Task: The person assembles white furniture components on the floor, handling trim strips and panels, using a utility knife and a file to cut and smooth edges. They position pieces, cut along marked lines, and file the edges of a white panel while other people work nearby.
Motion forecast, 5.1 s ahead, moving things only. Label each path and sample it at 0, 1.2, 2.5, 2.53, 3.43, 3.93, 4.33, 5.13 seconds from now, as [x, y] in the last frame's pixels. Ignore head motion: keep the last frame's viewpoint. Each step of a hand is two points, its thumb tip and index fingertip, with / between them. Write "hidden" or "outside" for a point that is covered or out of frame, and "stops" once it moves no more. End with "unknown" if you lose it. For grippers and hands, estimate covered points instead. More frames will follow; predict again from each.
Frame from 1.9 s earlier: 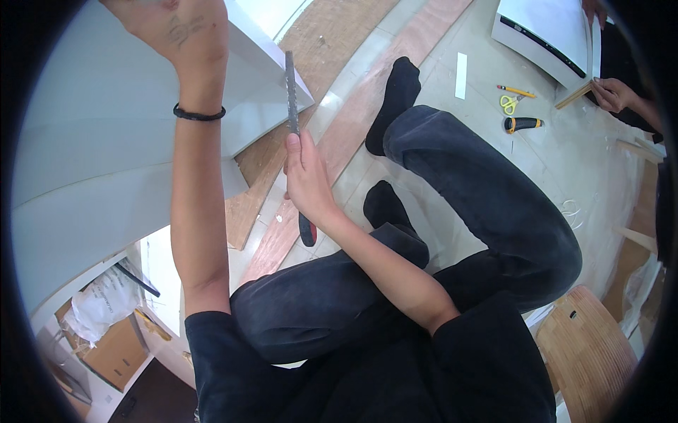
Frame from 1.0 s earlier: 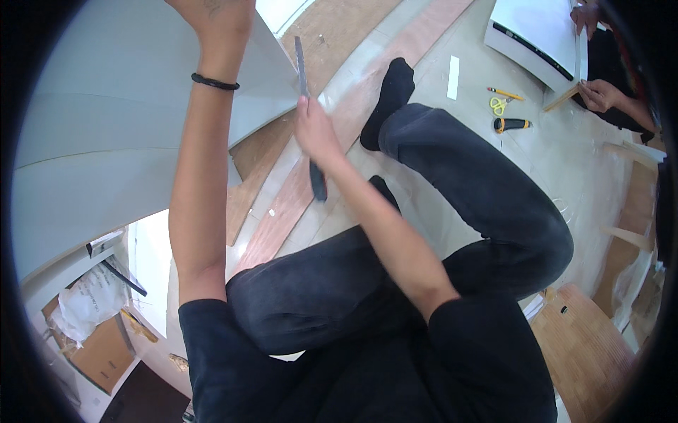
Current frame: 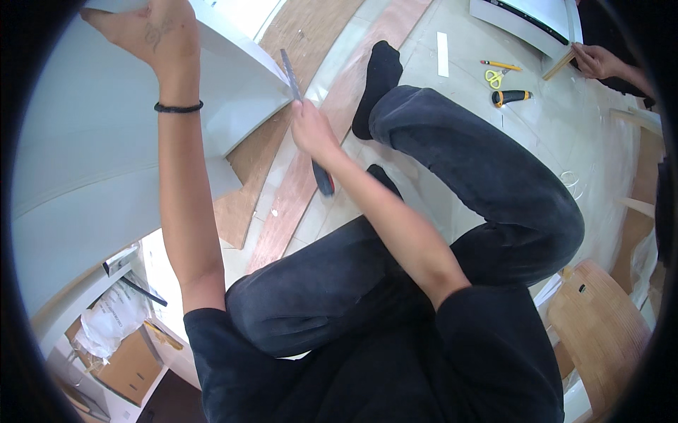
metal file with black and red handle: [305, 121] [295, 113] [296, 122] [296, 125] [296, 140] [302, 120] [308, 129] [312, 135]
right hand: [295, 101]/[297, 117] [287, 94]/[288, 107] [291, 107]/[292, 119] [291, 112]/[293, 124] [289, 117]/[291, 133] [296, 109]/[297, 122] [303, 118]/[302, 131] [308, 125]/[307, 133]

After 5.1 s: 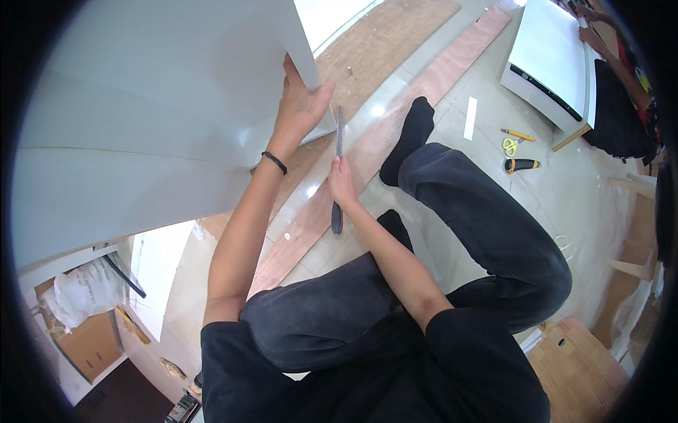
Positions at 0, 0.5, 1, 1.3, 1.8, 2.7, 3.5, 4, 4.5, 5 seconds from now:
metal file with black and red handle: [338, 169] [336, 180] [333, 166] [329, 154] [335, 158] [333, 169] [365, 164] [338, 168] [332, 161] [335, 171]
left hand: [330, 82]/[296, 54] [329, 81]/[292, 56] [320, 73]/[285, 57] [315, 66]/[287, 53] [315, 67]/[285, 50] [319, 66]/[285, 53] [313, 133]/[324, 108] [311, 126]/[296, 116] [328, 105]/[310, 107] [333, 101]/[320, 111]
right hand: [337, 159]/[332, 166] [334, 169]/[329, 179] [331, 163]/[322, 175] [328, 137]/[325, 151] [332, 141]/[328, 156] [330, 151]/[327, 165] [365, 153]/[356, 158] [339, 164]/[332, 171] [331, 153]/[327, 162] [334, 157]/[330, 167]

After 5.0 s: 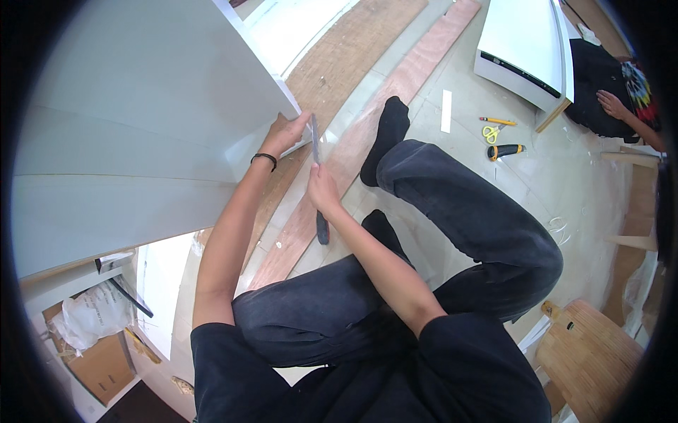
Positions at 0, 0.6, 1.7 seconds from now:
left hand: [308, 111]/[299, 123] [312, 114]/[292, 118] [78, 176]/[44, 174]

